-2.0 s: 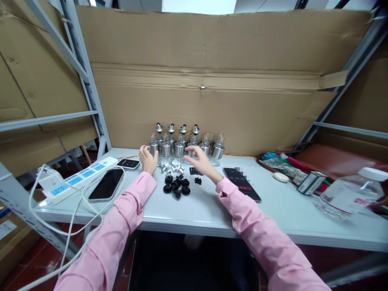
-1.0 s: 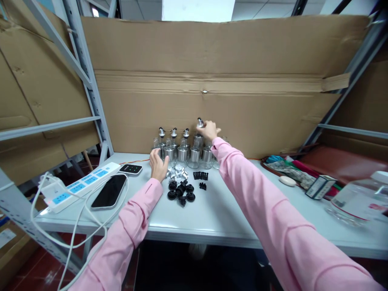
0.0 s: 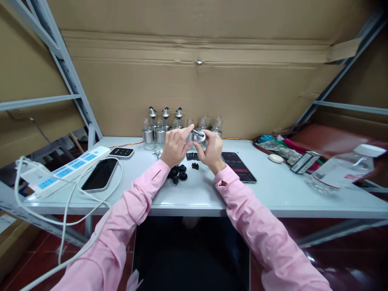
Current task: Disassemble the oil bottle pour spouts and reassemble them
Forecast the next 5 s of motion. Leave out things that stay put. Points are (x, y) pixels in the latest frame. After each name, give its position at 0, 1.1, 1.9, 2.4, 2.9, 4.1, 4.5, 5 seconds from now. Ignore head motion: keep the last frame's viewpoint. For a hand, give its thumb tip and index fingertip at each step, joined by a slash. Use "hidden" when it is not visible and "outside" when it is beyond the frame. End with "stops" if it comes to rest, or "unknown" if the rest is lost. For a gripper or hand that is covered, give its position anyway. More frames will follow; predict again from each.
glass oil bottle with steel sleeve: (191, 140) (203, 139) (188, 133) (189, 130) (191, 126) stops
silver pour spout body: (199, 136) (185, 138) (157, 129) (161, 132) (176, 144) (177, 151) (180, 150) (183, 153)
black spout lever: (197, 132) (179, 136) (153, 128) (157, 131) (172, 140) (180, 146) (181, 145) (185, 149)
left hand: (190, 143)/(191, 127) (178, 139)/(178, 137) (154, 131)/(155, 132) (159, 132)/(160, 133) (175, 142)/(174, 142) (181, 155)/(176, 156) (184, 155)/(178, 156) (189, 159)/(183, 160)
right hand: (193, 143)/(198, 131) (187, 143)/(194, 122) (186, 126)/(186, 118) (185, 125)/(185, 119) (188, 143)/(185, 138) (180, 153)/(180, 143) (181, 150)/(179, 142) (186, 149)/(184, 148)

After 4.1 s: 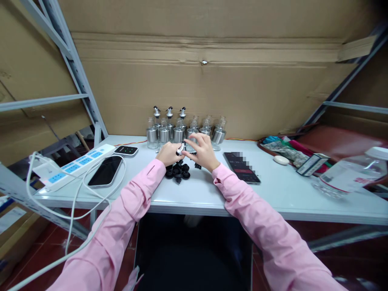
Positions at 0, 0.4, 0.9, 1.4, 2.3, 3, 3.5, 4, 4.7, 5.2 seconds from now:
black spout lever: (184, 145) (185, 144) (188, 148) (190, 147) (188, 146) (190, 148) (188, 149) (189, 150) (190, 150) (200, 146)
left hand: (184, 154)/(180, 154) (188, 154)/(181, 155) (193, 158)/(186, 159) (194, 159)/(187, 155) (188, 153)/(183, 154) (190, 155)/(184, 158) (186, 157)/(183, 156) (187, 158)/(185, 159) (188, 159)/(186, 161) (190, 152)/(183, 156)
right hand: (183, 152)/(183, 142) (185, 149)/(183, 141) (190, 148)/(187, 147) (188, 149)/(189, 145) (185, 153)/(185, 142) (188, 153)/(190, 149) (183, 152)/(190, 149) (181, 155)/(188, 151) (185, 152)/(190, 152) (196, 144)/(198, 147)

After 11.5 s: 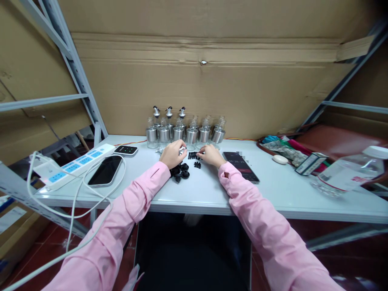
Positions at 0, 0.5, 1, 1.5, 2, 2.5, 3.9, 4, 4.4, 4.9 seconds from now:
small black spout cap: hidden hidden hidden hidden hidden hidden (190, 149) (193, 146) (194, 157) (198, 159)
right hand: (197, 154)/(199, 155) (199, 154)/(198, 155) (198, 153)/(198, 154) (198, 156)/(198, 155) (201, 154)/(202, 153) (199, 155)/(199, 154) (190, 143)/(194, 153) (191, 144)/(195, 152) (195, 156)/(194, 159) (195, 160)/(200, 164)

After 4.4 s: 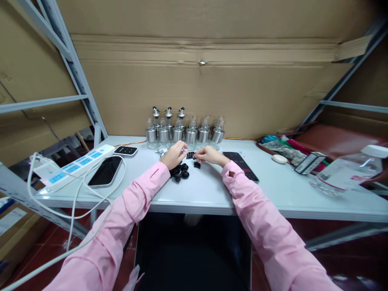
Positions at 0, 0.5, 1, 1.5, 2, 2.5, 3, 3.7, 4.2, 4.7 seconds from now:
round black spout stopper: hidden hidden hidden hidden hidden hidden hidden (182, 150) (189, 147) (190, 148)
left hand: (188, 152)/(187, 151) (188, 152)/(187, 151) (187, 150)/(185, 150) (187, 149)/(183, 149) (187, 149)/(185, 143) (189, 162)/(189, 149) (186, 155)/(183, 149) (183, 150)/(182, 149) (190, 153)/(189, 144) (189, 153)/(189, 142)
right hand: (194, 156)/(193, 159) (195, 160)/(199, 164) (191, 156)/(191, 162) (190, 150)/(191, 156) (189, 147)/(191, 149) (187, 154)/(192, 151) (183, 152)/(188, 151) (182, 153)/(184, 157) (194, 139)/(190, 149) (187, 141)/(187, 150)

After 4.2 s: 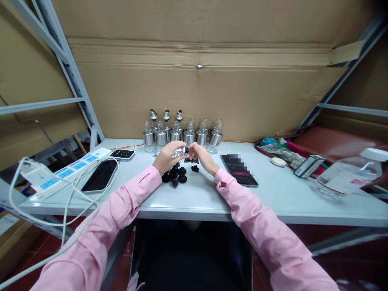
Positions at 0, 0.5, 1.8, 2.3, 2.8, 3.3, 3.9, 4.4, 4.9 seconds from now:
silver pour spout body: (181, 151) (181, 153) (177, 148) (179, 149) (169, 148) (171, 152) (173, 152) hidden hidden
round black spout stopper: (187, 150) (187, 152) (182, 147) (185, 149) (192, 141) (184, 155) (181, 164) hidden hidden
left hand: (188, 157)/(186, 147) (187, 157)/(187, 146) (185, 153)/(183, 144) (185, 155)/(183, 145) (169, 149)/(173, 142) (172, 161)/(173, 148) (174, 159)/(174, 149) (172, 151)/(172, 148) (171, 153)/(173, 152)
right hand: (192, 142)/(188, 152) (185, 145)/(184, 154) (186, 152)/(182, 148) (185, 150)/(184, 150) (193, 144)/(193, 138) (184, 155)/(184, 152) (185, 163)/(178, 162) (166, 183)/(165, 163) (163, 178)/(164, 168)

